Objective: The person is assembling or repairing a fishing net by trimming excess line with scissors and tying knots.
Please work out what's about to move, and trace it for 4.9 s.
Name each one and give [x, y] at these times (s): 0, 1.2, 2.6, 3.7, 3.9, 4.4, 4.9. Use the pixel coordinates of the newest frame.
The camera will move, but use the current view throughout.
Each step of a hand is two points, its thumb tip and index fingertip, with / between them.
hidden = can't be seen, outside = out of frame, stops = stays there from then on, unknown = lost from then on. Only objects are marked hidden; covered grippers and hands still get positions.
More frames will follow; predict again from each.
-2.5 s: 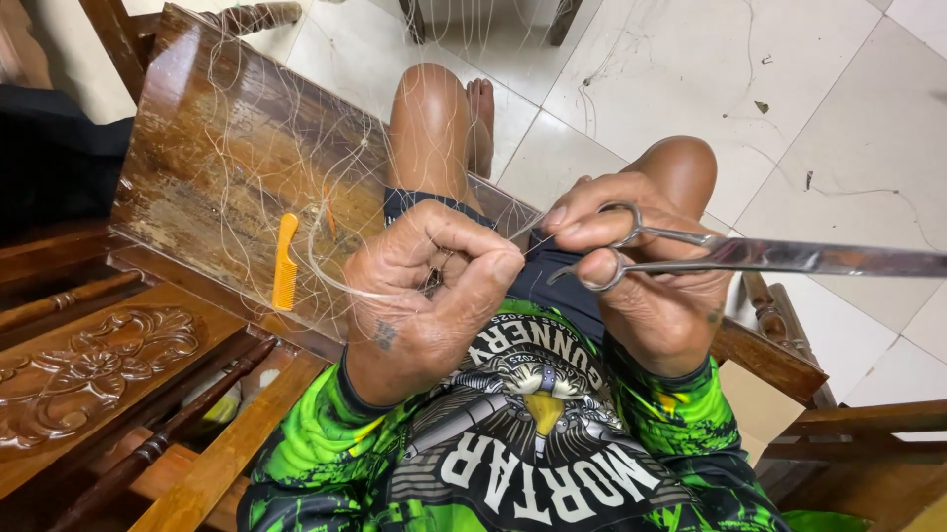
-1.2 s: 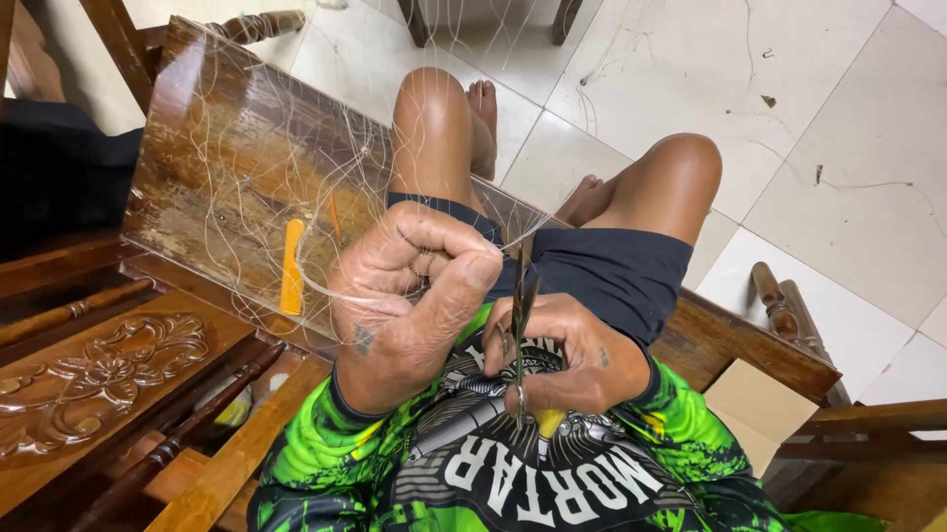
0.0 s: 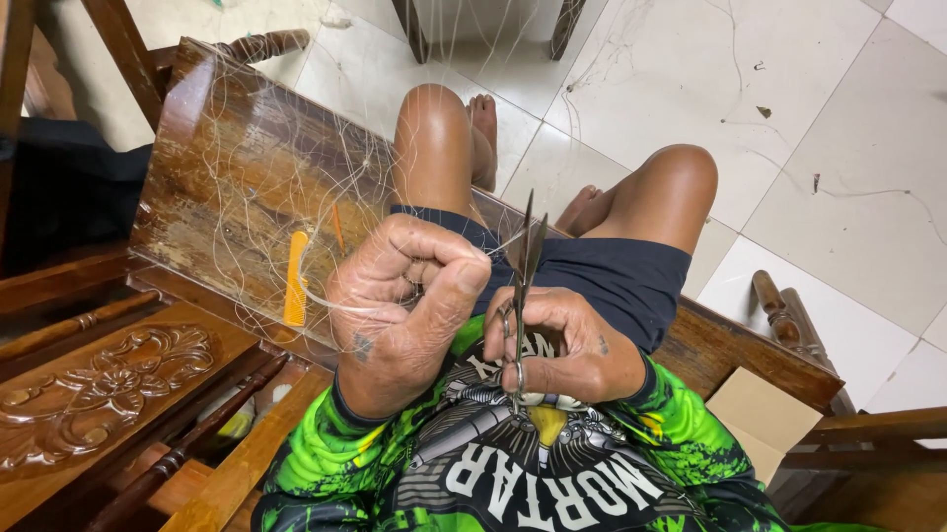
metal scissors: [522, 284] [510, 289] [512, 278] [530, 303] [531, 308] [545, 305] [512, 342]
left hand: [474, 262]/[469, 269] [483, 271]/[481, 273] [483, 281]/[480, 285] [499, 291]/[501, 285] [500, 290]/[502, 284] [511, 293]/[513, 283] [478, 292]/[483, 290]
right hand: [499, 381]/[491, 362] [482, 360]/[487, 348] [487, 320]/[509, 301] [505, 379]/[501, 326] [507, 384]/[507, 331] [513, 382]/[532, 333] [517, 417]/[460, 292]

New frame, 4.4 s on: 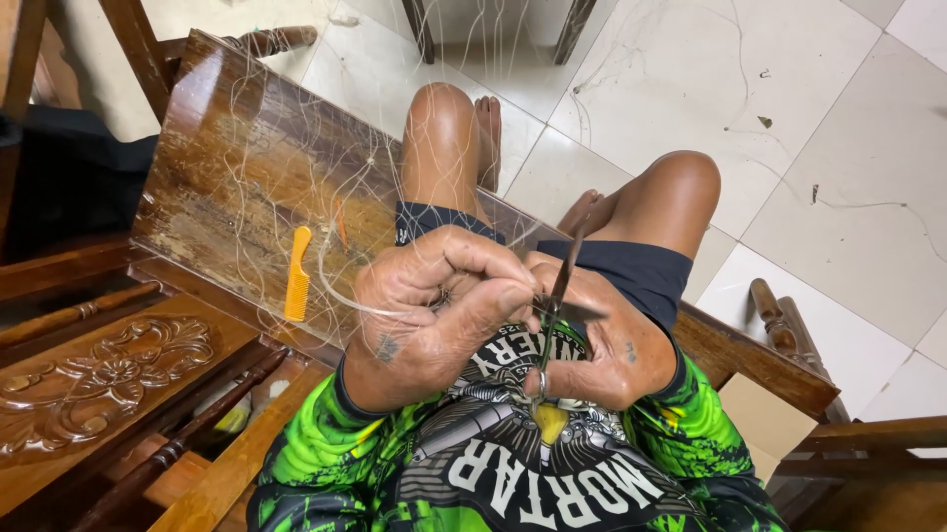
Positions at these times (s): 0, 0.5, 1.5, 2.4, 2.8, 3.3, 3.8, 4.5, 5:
metal scissors: [553, 304] [518, 341] [763, 299] [533, 356] [534, 327] [559, 344] [561, 321] [645, 270] [690, 314]
clear nylon fishing net: [334, 207] [325, 209] [312, 225] [300, 224] [301, 230] [308, 231] [296, 242] [312, 222] [311, 231]
left hand: [522, 291]/[524, 281] [491, 288]/[494, 286] [494, 256]/[494, 257] [474, 268]/[471, 262] [496, 304]/[492, 293] [495, 284]/[495, 284] [469, 267]/[474, 255] [436, 284]/[478, 226] [486, 280]/[483, 270]
right hand: [521, 379]/[539, 332] [522, 415]/[467, 290] [591, 368]/[565, 326] [520, 408]/[526, 372] [525, 402]/[510, 363] [535, 388]/[533, 364] [548, 397]/[525, 349] [559, 339]/[551, 329] [581, 331]/[574, 327]

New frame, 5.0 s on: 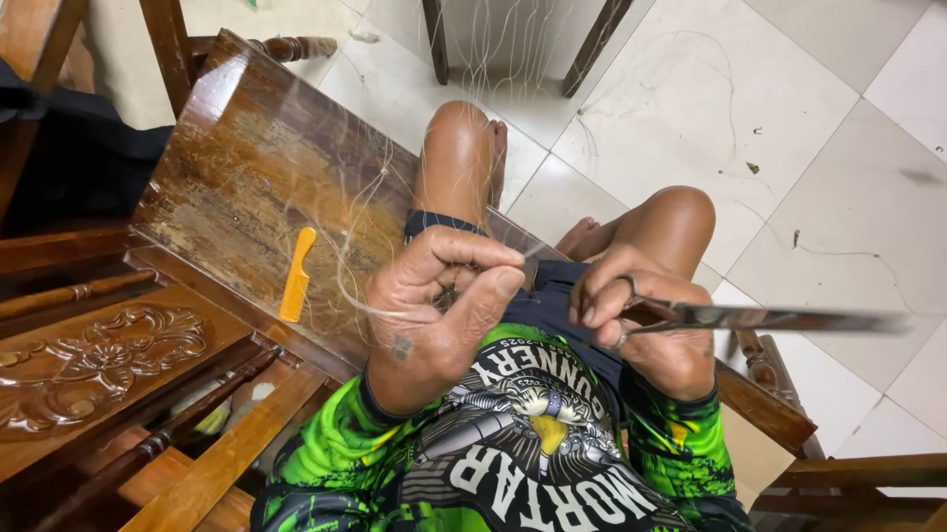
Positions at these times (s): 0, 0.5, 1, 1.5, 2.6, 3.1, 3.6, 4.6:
metal scissors: [703, 316] [742, 280] [769, 269] [720, 275] [754, 254] [747, 254] [742, 257] [770, 247]
clear nylon fishing net: [352, 210] [350, 218] [350, 216] [352, 211] [342, 207] [349, 197] [355, 189] [340, 202]
left hand: [514, 271]/[510, 262] [529, 263]/[516, 264] [500, 267]/[510, 257] [483, 265]/[485, 266] [487, 249]/[489, 242] [494, 253]/[496, 246] [520, 248]/[527, 239] [528, 258]/[526, 263]
right hand: [598, 328]/[589, 325] [566, 293]/[546, 267] [607, 274]/[585, 264] [584, 292]/[559, 276] [601, 281]/[574, 266] [601, 280]/[572, 268] [582, 287]/[553, 274] [612, 274]/[582, 255]

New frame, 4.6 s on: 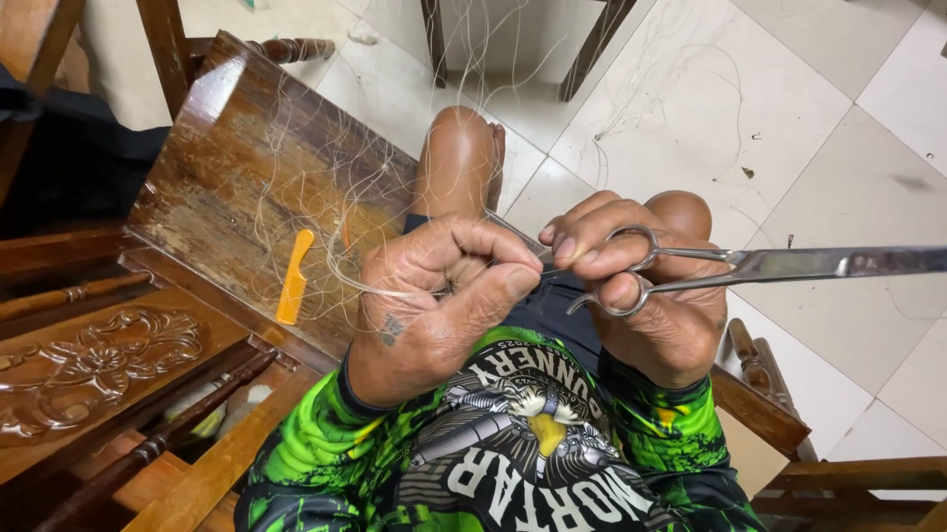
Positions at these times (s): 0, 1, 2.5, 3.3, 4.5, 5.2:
metal scissors: [769, 265] [725, 320] [553, 254] [539, 215] [695, 234] [704, 238]
clear nylon fishing net: [343, 214] [360, 217] [408, 214] [409, 203] stops
left hand: [529, 270]/[527, 275] [522, 273]/[520, 278] [566, 301]/[566, 299] [578, 287]/[572, 284] [550, 275]/[545, 283] [574, 297]/[599, 209]
right hand: [613, 289]/[583, 268] [581, 298]/[559, 270] [532, 328]/[511, 323] [558, 304]/[551, 245] [629, 273]/[618, 290] [637, 280]/[624, 292]

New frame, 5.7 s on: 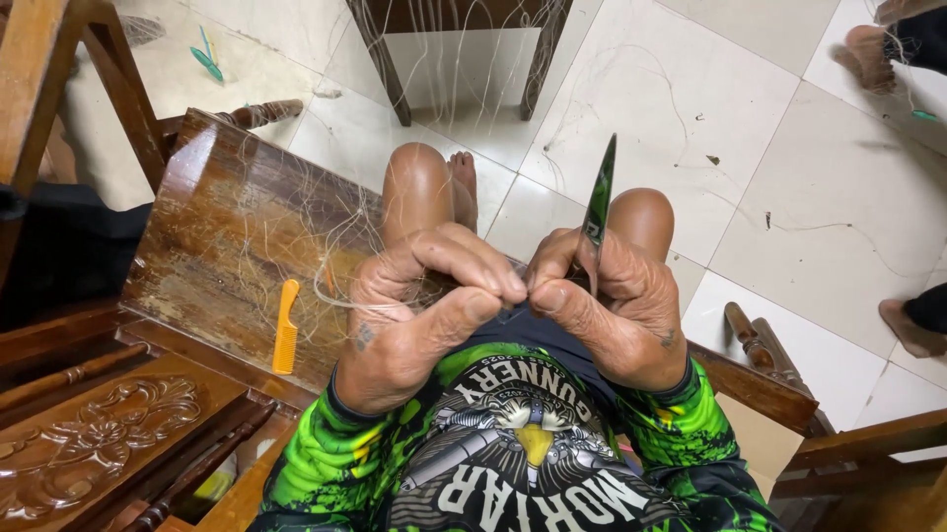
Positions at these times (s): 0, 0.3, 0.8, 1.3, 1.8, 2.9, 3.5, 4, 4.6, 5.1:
metal scissors: [592, 239] [584, 249] [573, 258] [584, 255] [615, 237] [484, 230] [528, 285] [532, 309] [509, 313] [510, 311]
clear nylon fishing net: [334, 239] [339, 240] [336, 242] [342, 244] [344, 245] [336, 240] [343, 243] [308, 246] [288, 251] [296, 251]
left hand: [493, 294]/[492, 293] [495, 304]/[492, 279] [509, 291]/[505, 294] [503, 285]/[506, 276] [499, 274]/[507, 290] [492, 281]/[506, 280] [511, 310]/[522, 321] [455, 273]/[468, 287] [442, 265]/[462, 269] [462, 276]/[469, 283]
right hand: [544, 288]/[541, 289] [537, 298]/[532, 303] [533, 292]/[527, 290] [538, 281]/[531, 289] [556, 272]/[550, 277] [546, 299]/[537, 299] [507, 379]/[484, 330] [519, 365]/[525, 315] [515, 388]/[511, 342] [517, 382]/[484, 267]

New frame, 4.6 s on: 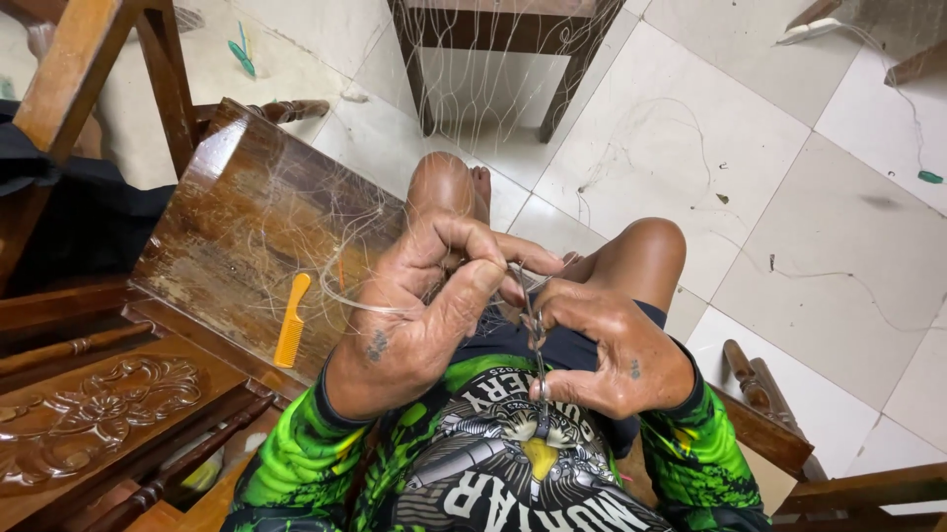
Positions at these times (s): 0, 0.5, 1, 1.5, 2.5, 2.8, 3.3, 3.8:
metal scissors: [533, 322] [534, 320] [538, 328] [540, 324] [618, 278] [682, 279] [710, 296] [687, 285]
clear nylon fishing net: [343, 239] [346, 241] [346, 242] [341, 241] [330, 243] [337, 244] [354, 246] [362, 251]
left hand: [489, 266]/[504, 273] [501, 280]/[506, 288] [502, 288]/[504, 296] [501, 293]/[506, 295] [457, 260]/[466, 251] [460, 255]/[469, 251] [447, 265]/[484, 219] [465, 292]/[493, 251]
right hand: [535, 396]/[531, 351] [534, 390]/[513, 275] [539, 389]/[522, 283] [541, 390]/[515, 315] [566, 363]/[545, 346] [621, 365]/[612, 344] [652, 373]/[609, 366] [631, 357]/[597, 353]

